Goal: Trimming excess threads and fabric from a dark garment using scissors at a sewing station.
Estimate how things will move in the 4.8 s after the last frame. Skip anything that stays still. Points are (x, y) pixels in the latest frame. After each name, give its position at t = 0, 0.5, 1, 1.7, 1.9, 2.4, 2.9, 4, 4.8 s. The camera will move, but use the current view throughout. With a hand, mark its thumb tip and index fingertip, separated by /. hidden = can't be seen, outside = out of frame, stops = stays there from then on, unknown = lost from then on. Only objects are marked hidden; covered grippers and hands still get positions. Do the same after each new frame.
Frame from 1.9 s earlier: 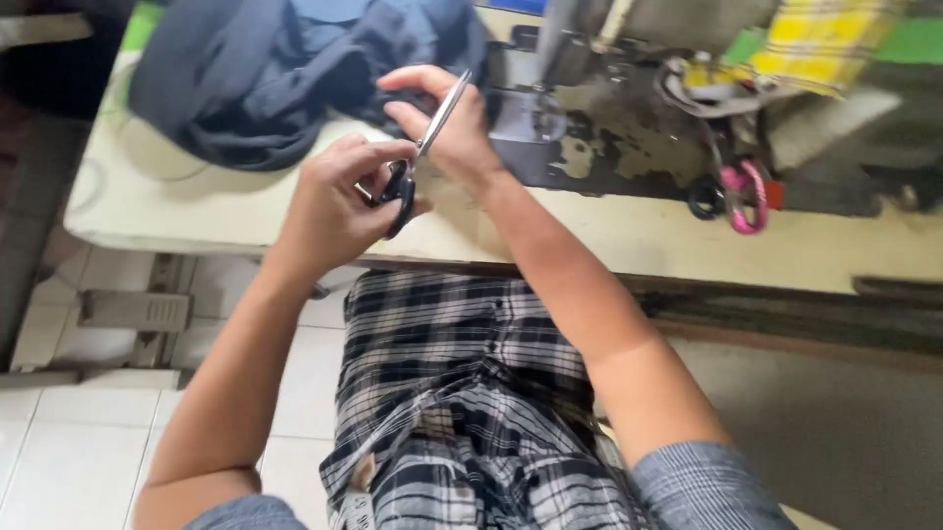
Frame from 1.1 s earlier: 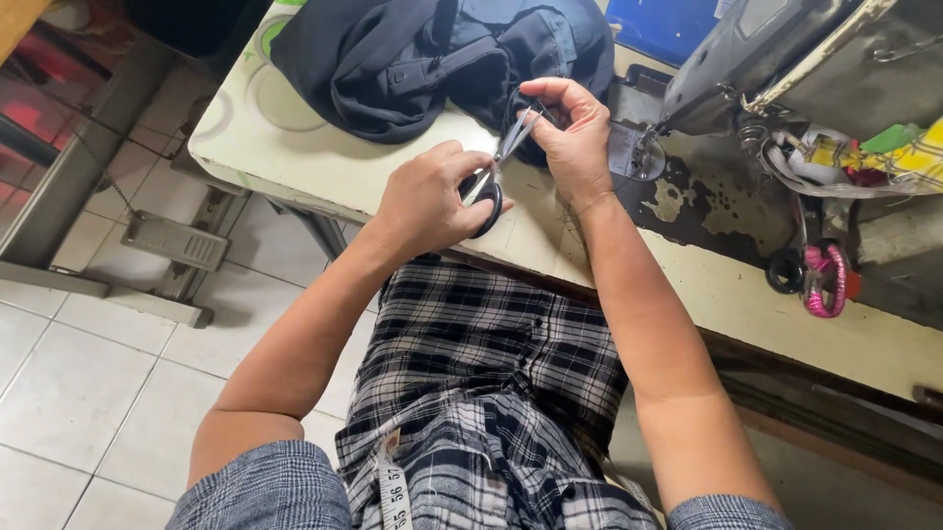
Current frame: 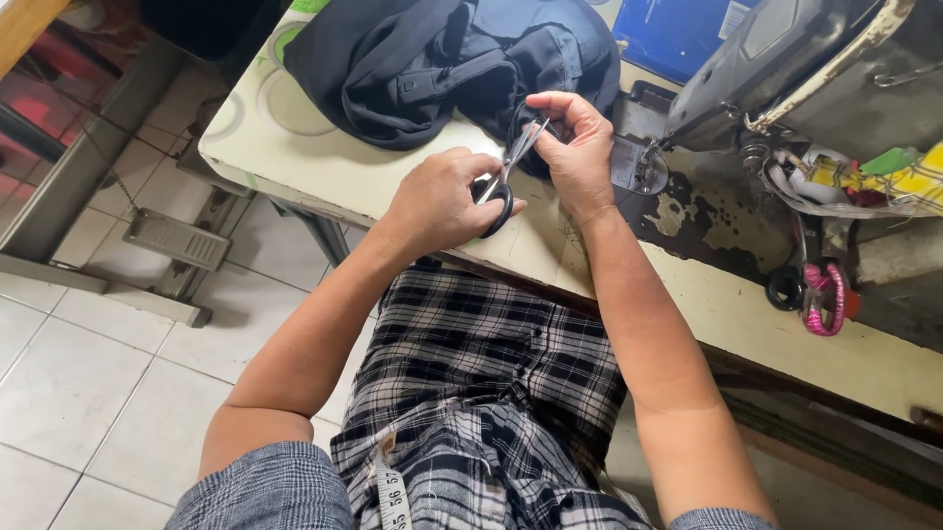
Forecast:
black-handled scissors: (504, 171) (507, 164) (509, 164) (453, 151) (436, 186) (426, 203) stops
left hand: (517, 206)/(498, 189) (492, 203)/(502, 186) (493, 198)/(498, 186) (443, 188)/(435, 162) (414, 222)/(412, 188) (571, 122)/(548, 125) (550, 114)/(540, 121) (542, 124)/(546, 115) (571, 159)/(555, 166)
right hand: (526, 124)/(528, 103) (535, 122)/(532, 100) (543, 121)/(538, 100) (550, 119)/(567, 119) (564, 117)/(566, 107) (562, 107)/(576, 102) (572, 111)/(563, 103) (558, 109)/(568, 104) (589, 102)/(578, 113)

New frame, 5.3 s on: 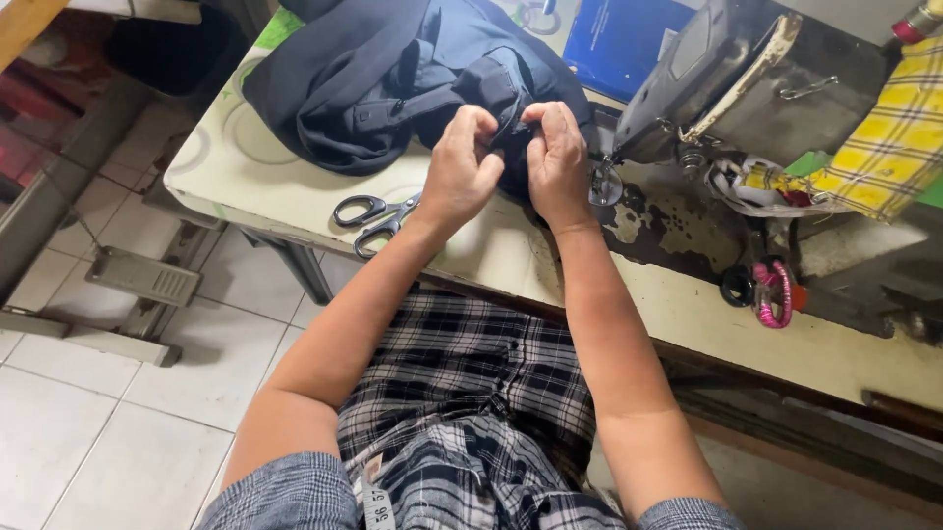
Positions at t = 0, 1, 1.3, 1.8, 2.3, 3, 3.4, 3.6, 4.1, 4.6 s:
black-handled scissors: (395, 213) (395, 213) (395, 213) (395, 213) (395, 213) (391, 219) (446, 178) (484, 187) (489, 181) (505, 175)
left hand: (500, 149)/(492, 131) (525, 155)/(518, 167) (500, 119)/(498, 131) (490, 107)/(500, 115) (479, 153)/(473, 136) (372, 236)/(382, 208) (455, 226)/(455, 176) (492, 234)/(484, 204) (494, 230)/(484, 191) (500, 225)/(490, 189)
right hand: (543, 129)/(525, 120) (526, 145)/(517, 135) (538, 123)/(526, 117) (523, 122)/(525, 128) (511, 130)/(520, 132) (518, 125)/(520, 132) (519, 131)/(523, 135) stops

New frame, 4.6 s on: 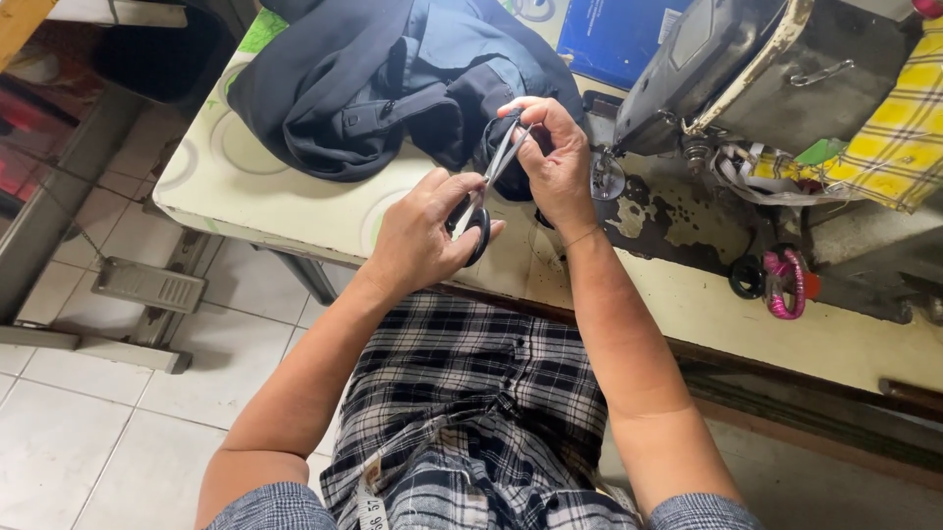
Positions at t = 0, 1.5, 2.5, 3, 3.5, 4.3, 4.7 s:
black-handled scissors: (485, 188) (491, 186) (503, 187) (513, 185) (483, 186) (377, 232) (377, 232)
left hand: (495, 224)/(483, 187) (492, 226)/(495, 193) (517, 227)/(523, 195) (530, 228)/(530, 200) (507, 229)/(502, 191) (502, 152)/(477, 146) (483, 137)/(484, 144)
right hand: (513, 128)/(515, 133) (519, 122)/(522, 128) (531, 121)/(528, 129) (529, 122)/(532, 131) (531, 116)/(529, 114) (496, 138)/(504, 138) (487, 141)/(498, 135)

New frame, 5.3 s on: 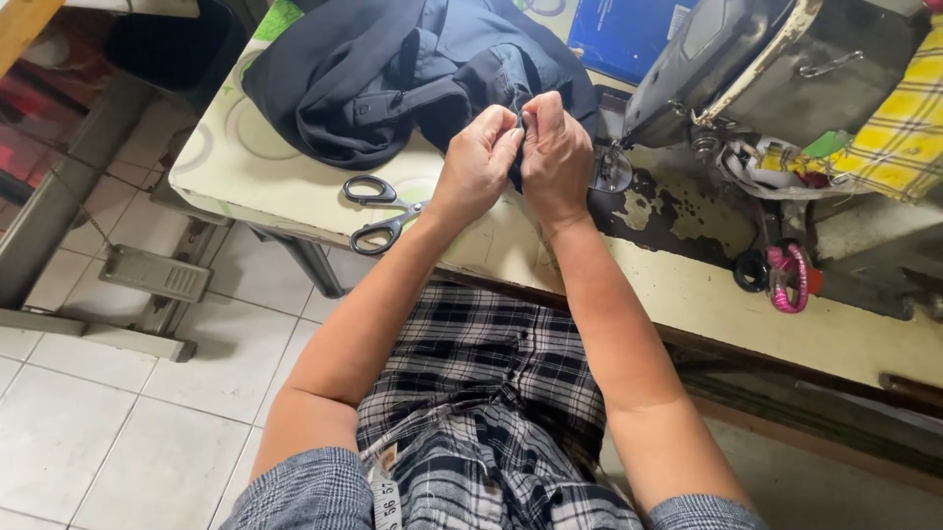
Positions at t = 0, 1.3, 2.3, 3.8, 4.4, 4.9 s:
left hand: (518, 131)/(513, 146) (527, 114)/(529, 131) (519, 119)/(518, 134) (508, 124)/(494, 128) (505, 100)/(496, 104) (498, 108)/(486, 115)
right hand: (533, 112)/(531, 120) (541, 122)/(526, 102) (537, 111)/(524, 98) (514, 121)/(520, 117) (512, 133)/(524, 134) (510, 135)/(523, 135)

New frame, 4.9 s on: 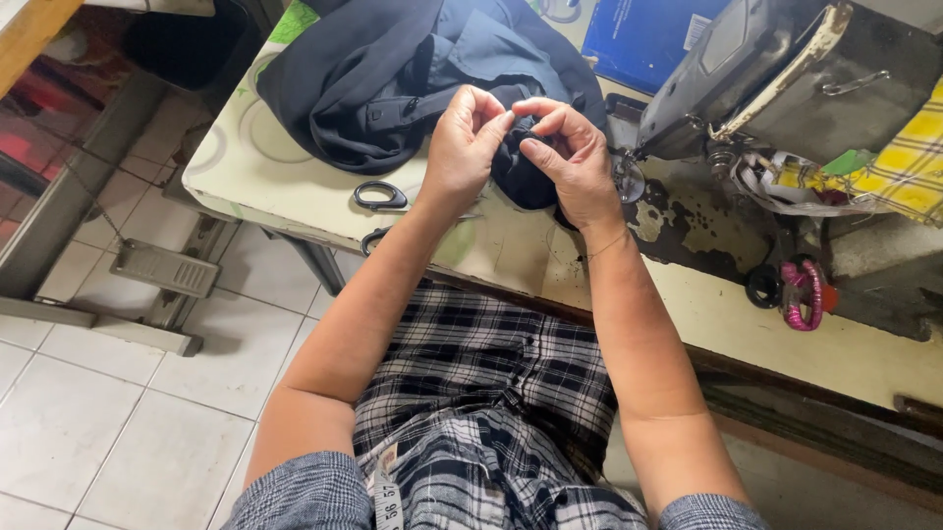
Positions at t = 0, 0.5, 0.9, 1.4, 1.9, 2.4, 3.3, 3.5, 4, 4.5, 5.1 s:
black-handled scissors: (398, 211) (425, 214) (416, 212) (434, 181) (514, 186) (514, 184) (513, 182) (514, 182) (512, 175) (414, 221) (407, 223)
left hand: (511, 114)/(498, 121) (423, 225)/(417, 202) (400, 230)/(402, 210) (411, 227)/(417, 168) (509, 229)/(504, 189) (511, 227)/(504, 188) (489, 228)/(507, 186) (490, 227)/(509, 186) (495, 214)/(508, 180) (403, 246)/(403, 216) (541, 149)/(514, 165)
right hand: (523, 143)/(536, 143) (522, 135)/(535, 133) (532, 126)/(545, 126) (532, 126)/(545, 125) (534, 128)/(549, 127) (535, 130)/(547, 126) (535, 132)/(548, 134) (538, 132)/(551, 134) (522, 139)/(532, 141) (545, 130)/(550, 119) (535, 145)/(533, 124)

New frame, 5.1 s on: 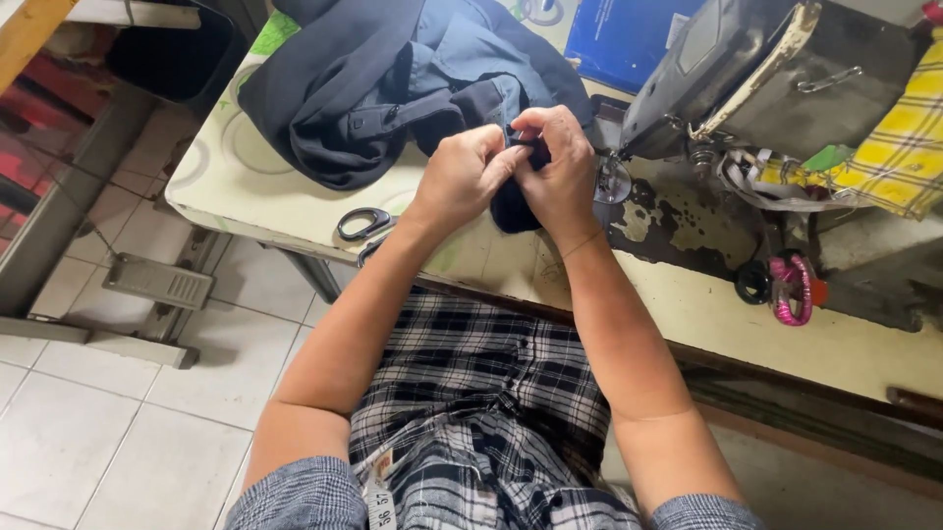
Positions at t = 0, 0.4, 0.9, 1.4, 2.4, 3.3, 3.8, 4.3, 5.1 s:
black-handled scissors: (377, 228) (377, 228) (377, 228) (377, 228) (377, 228) (398, 221) (484, 200) (491, 196) (492, 195)
left hand: (521, 151)/(496, 167) (522, 157)/(520, 186) (510, 161)/(497, 182) (479, 131)/(489, 123) (489, 140)/(491, 129) (369, 242)/(383, 201) (478, 237)/(481, 201) (491, 238)/(484, 199) (483, 235)/(487, 196)
right hand: (515, 147)/(512, 126) (530, 145)/(530, 138) (519, 143)/(520, 132) (505, 142)/(511, 135) (502, 143)/(520, 140) (507, 142)/(530, 136) stops

